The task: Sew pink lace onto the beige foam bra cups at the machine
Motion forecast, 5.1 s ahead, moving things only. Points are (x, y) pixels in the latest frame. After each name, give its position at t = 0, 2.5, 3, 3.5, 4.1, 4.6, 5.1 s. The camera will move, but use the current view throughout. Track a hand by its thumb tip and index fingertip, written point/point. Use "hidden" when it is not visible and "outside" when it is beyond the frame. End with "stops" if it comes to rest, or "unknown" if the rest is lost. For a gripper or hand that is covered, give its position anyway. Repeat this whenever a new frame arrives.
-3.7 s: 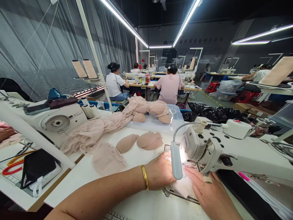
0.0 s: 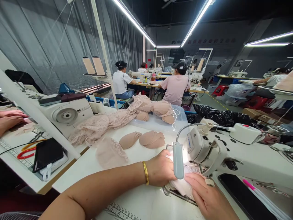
lace-covered beige bra cup: (184, 182) (175, 154) (173, 146) stops
pink lace piece: (111, 153) (111, 153) (109, 158) (138, 200) (144, 207) (150, 196) (151, 195)
left hand: (167, 172)/(169, 177) (169, 171)/(167, 174) (110, 171)/(121, 160) (140, 162)/(139, 164) (139, 172)/(135, 178) (149, 145)/(149, 139) (149, 134)/(149, 134)

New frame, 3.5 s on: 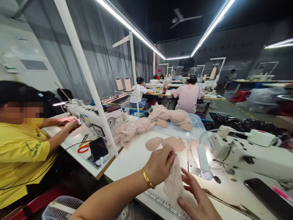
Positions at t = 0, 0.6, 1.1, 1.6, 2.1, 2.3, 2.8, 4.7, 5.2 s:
pink lace piece: (174, 182) (178, 190) (180, 185) (181, 185) (185, 193) (193, 199) (187, 166) (196, 171) (197, 168)
beige foam bra cup: (175, 144) (175, 144) (175, 143) (174, 144) (186, 187) (192, 200) (188, 173) (197, 178) (198, 173)
left hand: (174, 154)/(172, 156) (175, 160)/(168, 168) (174, 146)/(172, 141) (173, 136)/(173, 137) (191, 185)/(193, 171) outside/(216, 200) (188, 184)/(185, 179) (199, 170)/(195, 170) (192, 168)/(194, 172)
right hand: (181, 192)/(180, 171) (191, 185)/(187, 187) (199, 173)/(194, 177) (205, 175)/(196, 176) (199, 193)/(196, 184) (201, 210)/(187, 204) (204, 181)/(194, 176) unknown

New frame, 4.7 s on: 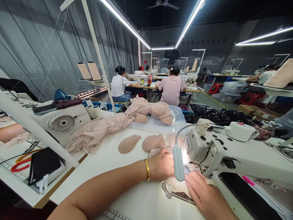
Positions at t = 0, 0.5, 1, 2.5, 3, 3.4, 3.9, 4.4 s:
pink lace piece: (173, 174) (174, 170) (171, 161) outside outside outside (188, 209) (194, 205)
beige foam bra cup: (175, 178) (176, 173) (173, 165) outside outside outside (184, 203) (189, 200)
left hand: (176, 173)/(172, 173) (169, 171)/(171, 175) (167, 166)/(170, 168) (154, 210)/(164, 195) (160, 205)/(168, 193) outside (169, 203)/(168, 207) (182, 210)/(180, 212)

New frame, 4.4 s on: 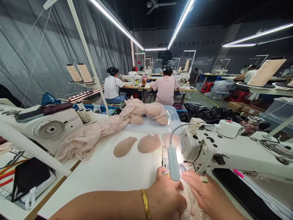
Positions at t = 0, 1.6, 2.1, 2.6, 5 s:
pink lace piece: (190, 204) (183, 195) (184, 191) (181, 183) (179, 168)
beige foam bra cup: (185, 199) (182, 191) (183, 190) (181, 182) (175, 162)
left hand: (180, 210)/(178, 212) (164, 181)/(167, 182) (166, 179)/(167, 179) (166, 179)/(168, 177) unknown
right hand: (192, 182)/(182, 176) (197, 184)/(187, 179) (202, 181)/(196, 184) (198, 184)/(188, 177) (194, 178)/(192, 175)

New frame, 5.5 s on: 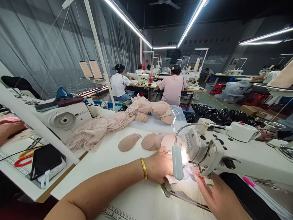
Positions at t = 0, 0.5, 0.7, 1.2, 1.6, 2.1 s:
pink lace piece: (182, 168) (181, 166) (180, 167) (173, 159) (174, 157) (172, 151)
beige foam bra cup: (179, 162) (176, 158) (175, 158) (172, 151) (172, 151) (172, 149)
right hand: (196, 179)/(195, 175) (197, 181)/(195, 174) (197, 182)/(193, 178) (188, 196)/(187, 202) (189, 188)/(183, 186) (189, 183)/(184, 174)

